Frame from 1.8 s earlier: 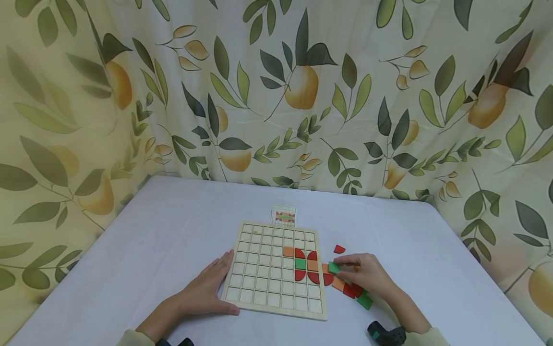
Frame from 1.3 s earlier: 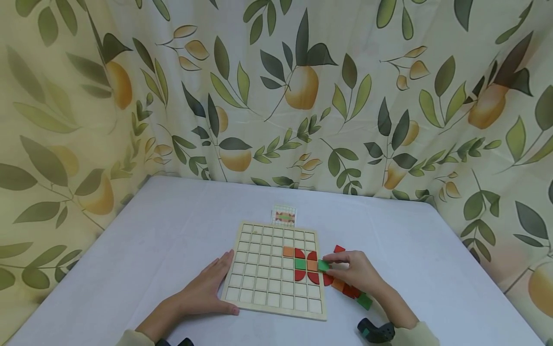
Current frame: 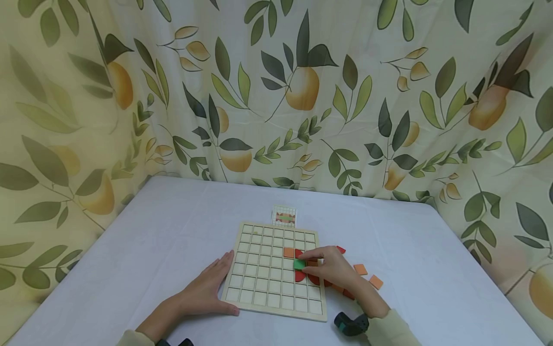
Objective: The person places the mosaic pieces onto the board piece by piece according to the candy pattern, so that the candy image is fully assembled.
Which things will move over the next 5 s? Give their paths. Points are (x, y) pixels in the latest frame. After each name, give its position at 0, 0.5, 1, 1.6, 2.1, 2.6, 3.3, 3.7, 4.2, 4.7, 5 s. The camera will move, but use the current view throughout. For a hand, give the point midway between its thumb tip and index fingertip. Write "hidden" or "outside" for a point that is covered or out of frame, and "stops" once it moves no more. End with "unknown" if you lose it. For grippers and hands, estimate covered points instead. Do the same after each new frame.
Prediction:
right hand: (309, 263) (302, 263) (298, 262) (298, 262) (298, 262) (298, 262) (317, 261) (336, 259) (351, 262) (366, 267) (368, 268)

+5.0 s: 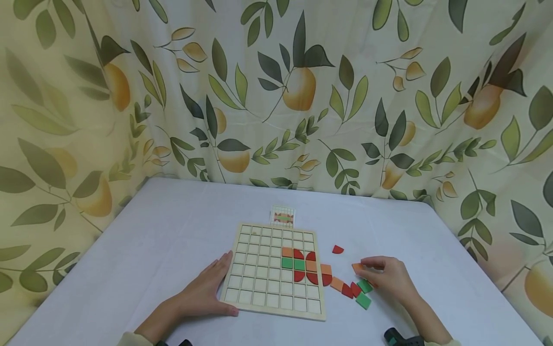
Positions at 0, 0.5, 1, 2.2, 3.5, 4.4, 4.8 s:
orange square tile: (358, 268) (357, 267) (358, 266) (321, 259) (292, 272) (286, 274) (286, 274)
right hand: (366, 266) (365, 266) (366, 266) (327, 259) (298, 271) (294, 274) (293, 274)

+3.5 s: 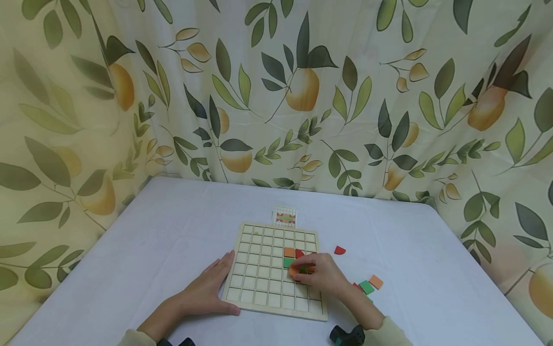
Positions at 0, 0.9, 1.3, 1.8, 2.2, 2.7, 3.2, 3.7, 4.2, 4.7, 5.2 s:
right hand: (300, 271) (296, 274) (295, 275) (299, 273) (318, 267) (333, 265) (333, 266) (332, 265) (337, 266) stops

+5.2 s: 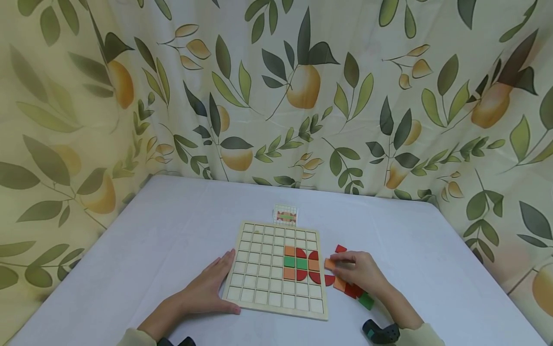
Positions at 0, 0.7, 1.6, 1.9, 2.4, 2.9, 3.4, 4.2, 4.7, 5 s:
orange square tile: (330, 264) (312, 257) (290, 248) (284, 249) (279, 249) stops
right hand: (338, 263) (320, 256) (299, 247) (292, 247) (287, 247) (288, 247) (288, 249) (288, 247) (308, 249) (323, 253)

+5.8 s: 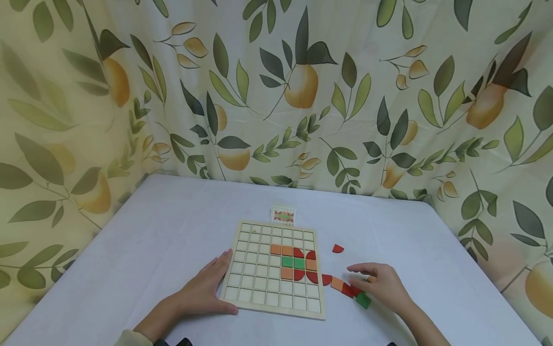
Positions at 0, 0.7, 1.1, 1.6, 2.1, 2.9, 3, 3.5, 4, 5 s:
green square tile: (363, 300) (363, 300) (364, 301) (364, 301) (364, 301) (349, 294) (346, 292) (332, 286) (321, 279) (299, 269)
right hand: (356, 274) (375, 297) (374, 302) (373, 301) (374, 302) (360, 294) (358, 293) (342, 285) (332, 280) (311, 269)

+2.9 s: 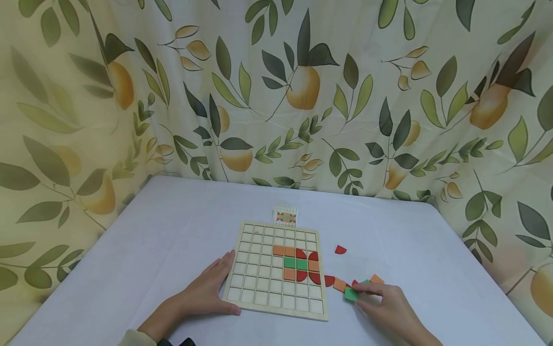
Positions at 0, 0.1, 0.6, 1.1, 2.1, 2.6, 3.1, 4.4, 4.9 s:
green square tile: (351, 294) (349, 293) (334, 286) (323, 280) (302, 270) (296, 266) (287, 263) (277, 261) (277, 261)
right hand: (362, 295) (360, 294) (344, 286) (334, 281) (314, 270) (306, 265) (297, 263) (287, 259) (288, 259)

